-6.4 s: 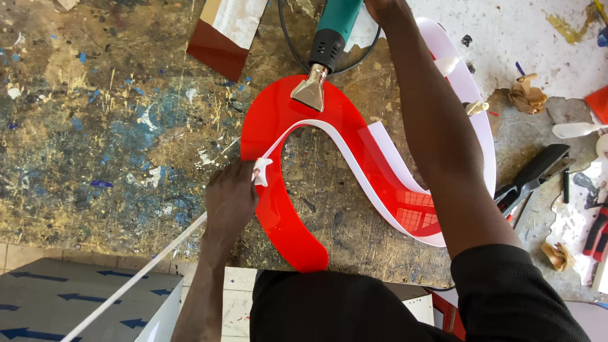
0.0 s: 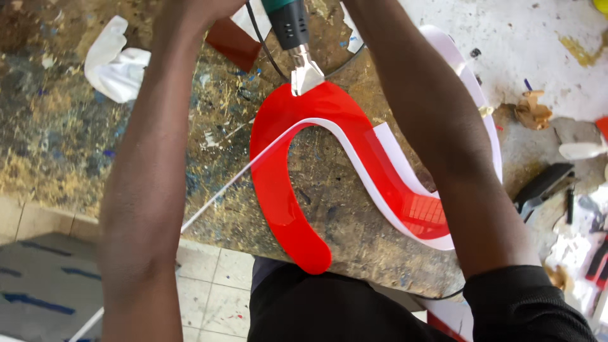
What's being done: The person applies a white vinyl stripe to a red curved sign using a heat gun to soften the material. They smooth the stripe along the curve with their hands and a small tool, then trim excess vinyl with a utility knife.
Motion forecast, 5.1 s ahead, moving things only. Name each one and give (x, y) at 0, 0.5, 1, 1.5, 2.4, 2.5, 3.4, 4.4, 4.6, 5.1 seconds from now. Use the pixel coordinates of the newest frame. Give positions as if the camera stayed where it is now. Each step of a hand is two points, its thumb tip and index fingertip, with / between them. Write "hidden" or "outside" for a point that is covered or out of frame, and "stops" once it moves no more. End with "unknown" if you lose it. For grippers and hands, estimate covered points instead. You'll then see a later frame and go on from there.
teal heat gun: hidden hidden (177, 58) (149, 85) (122, 23) (115, 29) hidden (214, 89) (223, 82) (225, 80)
red S-shaped sign: (353, 128) (353, 128) (373, 140) (366, 137) (335, 44) (329, 49) (393, 65) stops
long white strip: (258, 159) (258, 159) (258, 159) (258, 159) (258, 159) (258, 159) (226, 185) (387, 193) (376, 191) (365, 190)

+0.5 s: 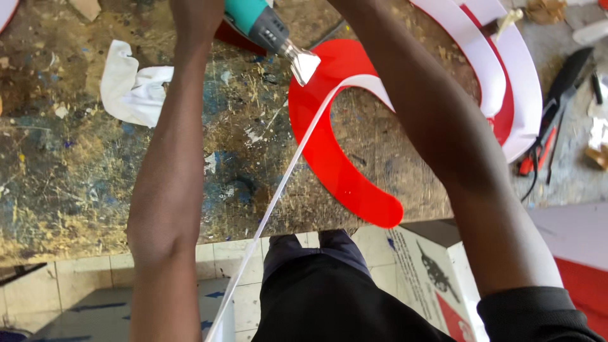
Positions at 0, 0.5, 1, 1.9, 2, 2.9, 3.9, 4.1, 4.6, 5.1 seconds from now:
teal heat gun: hidden (206, 53) (187, 90) (134, 35) (130, 44) hidden (249, 74) (253, 65) (241, 69) (259, 60)
red S-shaped sign: (366, 65) (396, 82) (394, 79) outside (335, 1) outside stops
long white strip: (295, 160) (295, 160) (295, 160) (295, 160) (295, 160) (269, 177) (421, 131) (409, 133) (400, 135) (407, 134)

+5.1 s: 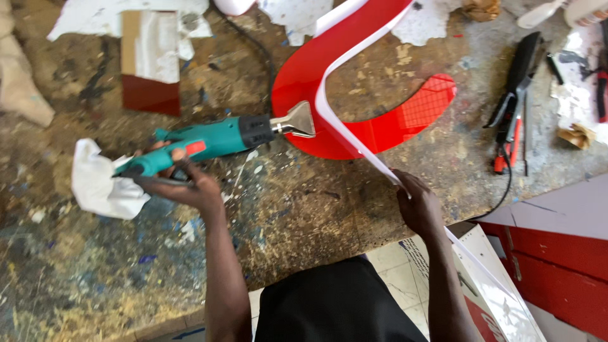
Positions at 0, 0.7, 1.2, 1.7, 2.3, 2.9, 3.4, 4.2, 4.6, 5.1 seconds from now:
teal heat gun: (209, 140) (196, 137) (199, 147) (206, 144) (174, 137) (84, 125) (107, 140) (120, 148) stops
long white strip: (375, 161) (380, 176) (380, 176) (380, 176) (380, 176) (380, 176) (380, 176) (380, 176) (380, 176) (368, 157)
white cloth: (105, 185) (105, 185) (105, 185) (105, 185) (105, 185) (105, 185) (105, 185) (84, 193) outside (316, 127)
left hand: (179, 154)/(133, 163) (166, 140)/(130, 149) (165, 154)/(115, 162) (166, 148)/(125, 152) (129, 148)/(92, 162) (78, 140)/(37, 179) (164, 193)/(143, 192) (108, 211)/(73, 204) (27, 227)/outside (315, 146)/(314, 135)
right hand: (401, 194)/(392, 178) (233, 185)/(202, 155) (227, 189)/(200, 157) (221, 193)/(193, 153) (275, 199)/(256, 184) (276, 197)/(263, 193) (343, 169)/(333, 164) (335, 170)/(325, 168) (333, 171)/(324, 167) (370, 167)/(369, 154)

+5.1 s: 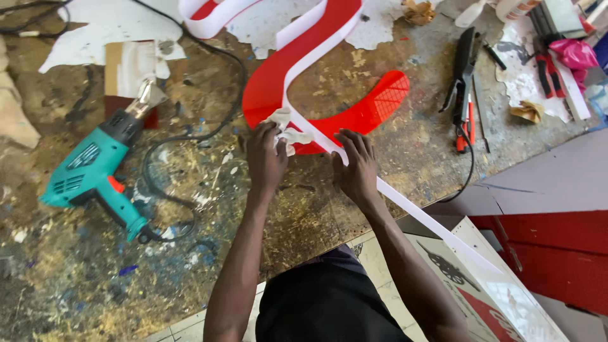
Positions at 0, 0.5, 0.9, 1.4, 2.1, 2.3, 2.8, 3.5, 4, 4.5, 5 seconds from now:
long white strip: (333, 147) (331, 135) (330, 134) (326, 128) (316, 120) (313, 114) (311, 119) (308, 120) (316, 118) (314, 118) (313, 123)
white cloth: (285, 130) (321, 75) (325, 70) (318, 64) (316, 55) (313, 52) (308, 53) (308, 55) (319, 50) (320, 47) (318, 56)
left hand: (285, 145)/(281, 134) (278, 135)/(280, 119) (289, 136)/(287, 118) (291, 137)/(287, 120) (291, 137)/(288, 118) (291, 135)/(288, 118) (294, 134)/(290, 123) (293, 135)/(289, 124) (299, 132)/(293, 119) (301, 133)/(293, 117) (301, 138)/(292, 122)
right hand: (337, 159)/(333, 145) (355, 159)/(336, 144) (360, 158)/(336, 138) (355, 154)/(331, 134) (335, 135)/(308, 123) (331, 132)/(307, 115) (334, 141)/(308, 119) (333, 143)/(308, 124) (338, 141)/(316, 122) (335, 141)/(314, 125) (329, 146)/(310, 129)

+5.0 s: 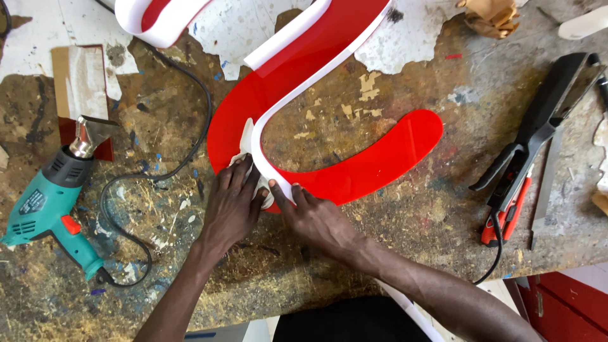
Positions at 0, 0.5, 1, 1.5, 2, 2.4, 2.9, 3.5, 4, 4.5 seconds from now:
white cloth: (249, 154) (249, 155) (249, 153) (254, 172) (255, 163) (258, 176) (253, 161) (250, 154) stops
left hand: (266, 193)/(260, 170) (269, 193)/(262, 170) (267, 194)/(260, 162) (248, 170)/(254, 155) (252, 172)/(255, 157) (253, 172)/(256, 161) (252, 170)/(257, 166) (253, 169)/(257, 166) (253, 169)/(257, 169) (253, 169)/(254, 170)
right hand: (297, 212)/(275, 189) (297, 209)/(277, 190) (298, 213)/(276, 190) (301, 210)/(278, 191) (302, 208)/(278, 187) (307, 209)/(273, 184) (300, 206)/(274, 186) (305, 207)/(273, 184) (301, 211)/(273, 186) (277, 200)/(266, 178)

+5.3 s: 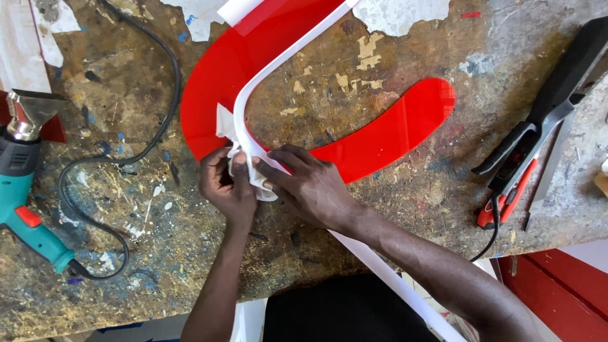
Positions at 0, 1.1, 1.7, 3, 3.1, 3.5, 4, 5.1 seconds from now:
red S-shaped sign: (257, 33) (255, 47) (200, 131) (256, 118) (259, 112) stops
long white strip: (266, 160) (310, 201) (287, 220) (172, 238) (175, 233) (165, 180) (167, 183) (158, 182)
white cloth: (239, 160) (284, 196) (256, 205) (173, 163) (178, 155) (176, 154) (179, 148) (175, 154)
left hand: (241, 157)/(230, 153) (275, 172)/(245, 157) (245, 182)/(241, 172) (171, 182)/(182, 160) (175, 174)/(184, 153) (174, 180)/(188, 163) (180, 175)/(191, 159) (173, 172)/(183, 171)
right hand: (267, 187)/(258, 172) (333, 204)/(329, 154) (312, 202)/(306, 170) (239, 183)/(221, 175) (231, 171)/(217, 162) (230, 159)/(220, 152) (217, 158)/(209, 155) (197, 158)/(185, 138)

